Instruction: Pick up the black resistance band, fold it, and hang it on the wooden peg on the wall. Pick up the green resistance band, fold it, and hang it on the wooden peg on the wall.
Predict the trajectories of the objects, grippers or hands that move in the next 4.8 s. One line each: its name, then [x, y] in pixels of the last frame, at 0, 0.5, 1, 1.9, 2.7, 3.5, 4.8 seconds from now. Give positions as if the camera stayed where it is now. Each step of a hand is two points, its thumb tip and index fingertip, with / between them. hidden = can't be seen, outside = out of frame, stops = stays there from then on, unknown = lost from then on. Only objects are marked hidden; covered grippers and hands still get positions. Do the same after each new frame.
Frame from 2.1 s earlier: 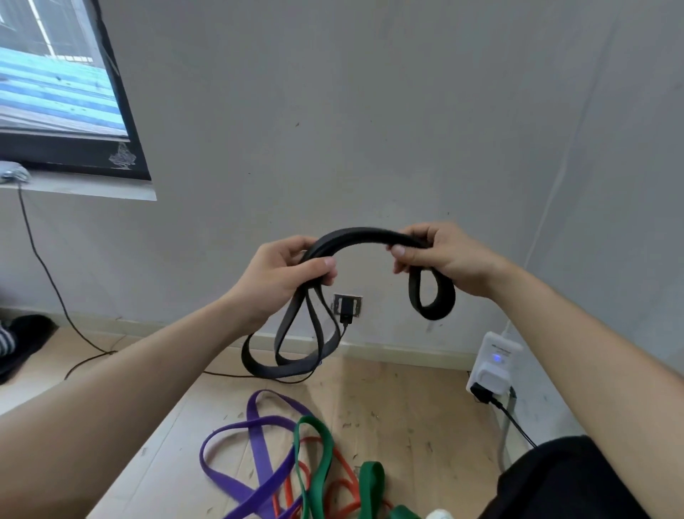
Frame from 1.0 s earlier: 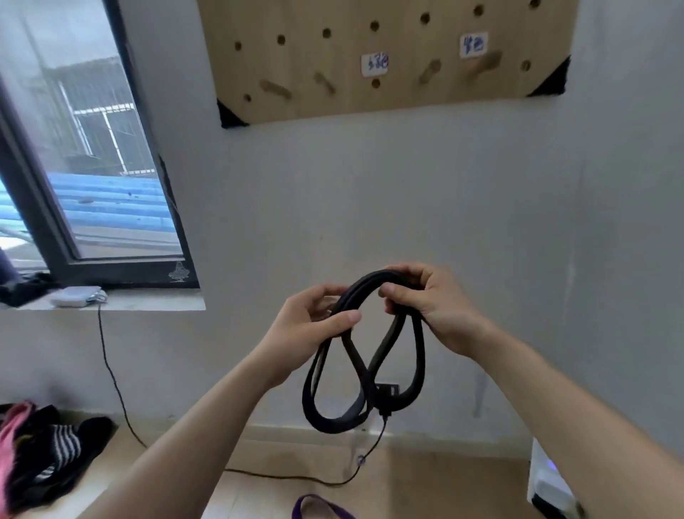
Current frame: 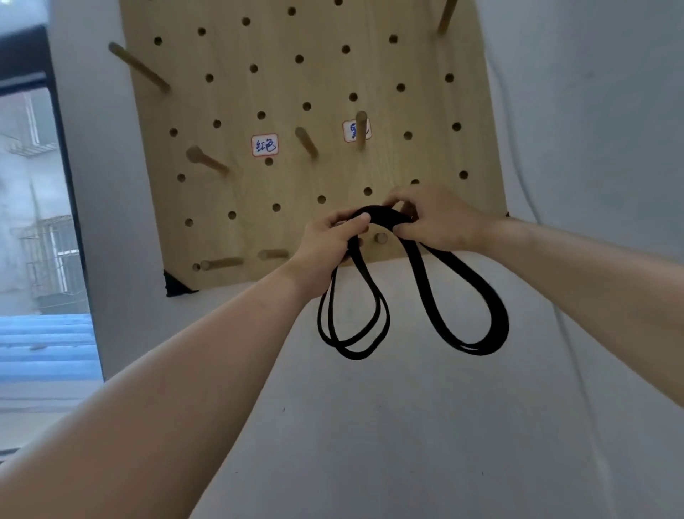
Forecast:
black resistance band: [381, 215] [373, 228] [400, 295] stops
left hand: [367, 217]/[366, 216] [366, 249]/[366, 233] [351, 337]/[351, 318] outside outside outside outside
right hand: [391, 227]/[379, 215] [393, 249]/[381, 225] [404, 267]/[396, 234] outside outside outside outside

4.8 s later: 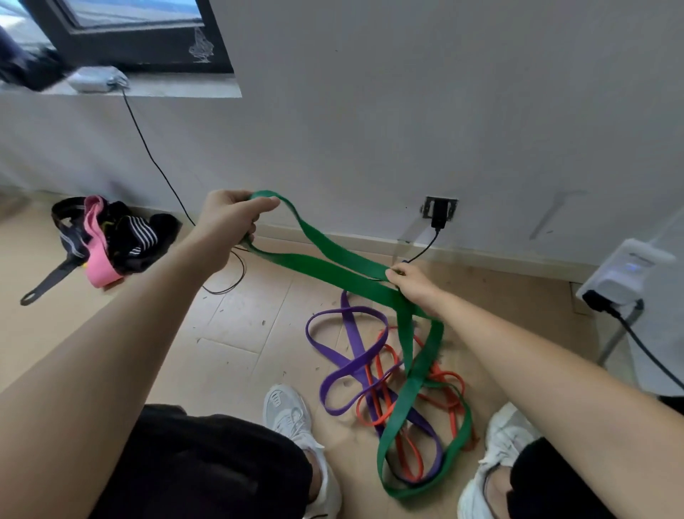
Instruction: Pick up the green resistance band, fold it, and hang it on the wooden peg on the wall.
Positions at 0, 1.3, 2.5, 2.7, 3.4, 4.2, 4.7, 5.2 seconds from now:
green resistance band: [385, 291] [463, 220] [403, 235] [404, 239] [436, 246] [417, 193] [395, 182] [395, 160]
left hand: [277, 200]/[274, 203] [452, 182]/[420, 141] [413, 152]/[405, 157] [412, 153]/[413, 153] [434, 207]/[430, 192] [426, 155]/[424, 148] [427, 135]/[428, 115] [407, 181]/[402, 151]
right hand: [386, 273]/[384, 279] [448, 84]/[461, 97] [553, 100]/[532, 102] [497, 143]/[491, 141] [467, 98]/[456, 92] [543, 139]/[535, 140] [453, 216]/[442, 199] [415, 154]/[409, 137]

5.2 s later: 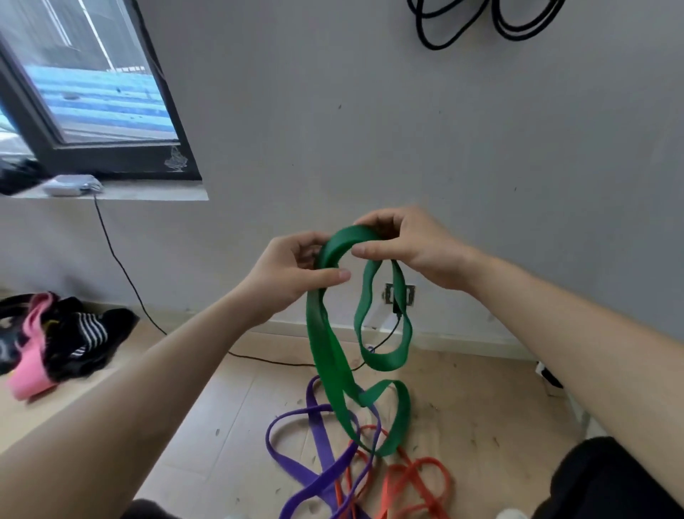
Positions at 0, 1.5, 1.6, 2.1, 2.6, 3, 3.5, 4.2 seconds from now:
green resistance band: [326, 262] [360, 209] [373, 208] [381, 244] [374, 260] [381, 221] [387, 221] [375, 252]
left hand: [349, 277]/[345, 249] [374, 222]/[373, 219] [387, 226]/[384, 223] [385, 261]/[385, 251] [372, 295]/[368, 274] [366, 300]/[366, 283] [364, 299]/[362, 278] [384, 271]/[383, 259]
right hand: [355, 252]/[349, 237] [450, 267]/[440, 250] [442, 291]/[433, 279] [386, 287]/[373, 267] [385, 279]/[383, 268] [394, 210]/[394, 217] [446, 176]/[440, 198] [397, 297]/[378, 276]

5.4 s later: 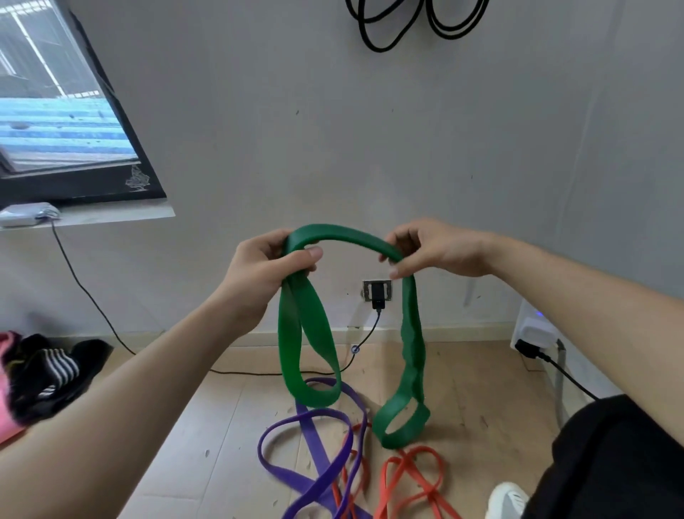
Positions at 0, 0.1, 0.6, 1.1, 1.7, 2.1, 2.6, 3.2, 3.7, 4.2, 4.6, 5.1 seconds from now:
green resistance band: [337, 233] [334, 237] [343, 233] [371, 214] [339, 240] [348, 233] [422, 233] [438, 222] [427, 200] [409, 245] [406, 235] [410, 225]
left hand: [325, 256]/[320, 247] [326, 252]/[327, 246] [346, 279]/[342, 260] [335, 276]/[324, 252] [340, 251]/[338, 230] [338, 287]/[332, 250] [316, 308]/[320, 292] [338, 291]/[329, 273] [304, 248]/[321, 249] [296, 232]/[322, 235] [305, 263]/[308, 250] [279, 299]/[277, 279]
right hand: [392, 276]/[383, 264] [384, 300]/[377, 288] [352, 248]/[345, 236] [399, 221]/[389, 214] [345, 268]/[328, 245] [341, 244]/[335, 234] [391, 187]/[380, 179] [414, 168]/[405, 159] [429, 203]/[428, 192] [409, 243]/[405, 235] [414, 237]/[410, 230] [407, 217]/[399, 210]

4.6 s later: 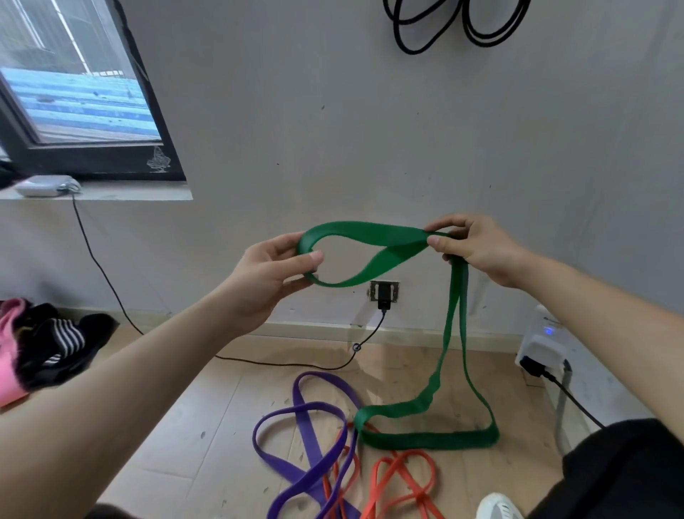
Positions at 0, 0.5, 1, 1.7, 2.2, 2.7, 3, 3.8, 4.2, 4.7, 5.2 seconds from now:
green resistance band: [422, 238] [426, 228] [397, 264] [355, 257] [362, 207] [353, 250] [355, 243] [350, 231] [367, 266] [361, 262] [346, 269]
left hand: [321, 255]/[324, 244] [290, 290]/[290, 270] [363, 293]/[354, 245] [314, 213]/[314, 214] [314, 276]/[307, 249] [358, 265]/[352, 253] [344, 248]/[337, 243] [348, 256]/[344, 240] [372, 279]/[364, 246] [383, 297]/[376, 283] [371, 288]/[357, 281]
right hand: [429, 240]/[425, 234] [424, 219]/[417, 212] [392, 285]/[376, 258] [377, 325]/[371, 311] [381, 220]/[380, 198] [364, 281]/[356, 256] [364, 304]/[362, 287] [372, 242]/[341, 219] [379, 232]/[354, 217] [413, 178]/[400, 157] [447, 254]/[429, 232]

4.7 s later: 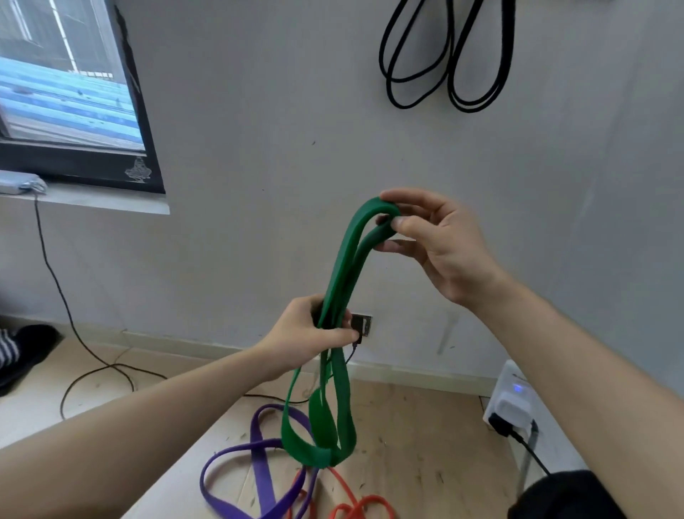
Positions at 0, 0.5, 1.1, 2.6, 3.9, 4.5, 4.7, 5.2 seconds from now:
green resistance band: [337, 300] [321, 304] [327, 315] [335, 295] [338, 287] [348, 248] [334, 193] outside
left hand: [356, 336]/[349, 321] [344, 326]/[331, 317] [341, 338]/[339, 321] [341, 316]/[342, 301] [348, 337]/[349, 304] [355, 269]/[352, 249] [341, 204]/[343, 198] outside
right hand: [393, 224]/[383, 204] [420, 297]/[404, 274] [335, 343]/[332, 320] [395, 349]/[390, 332] [357, 282]/[346, 284] [356, 278]/[351, 259] [353, 224]/[348, 198] outside

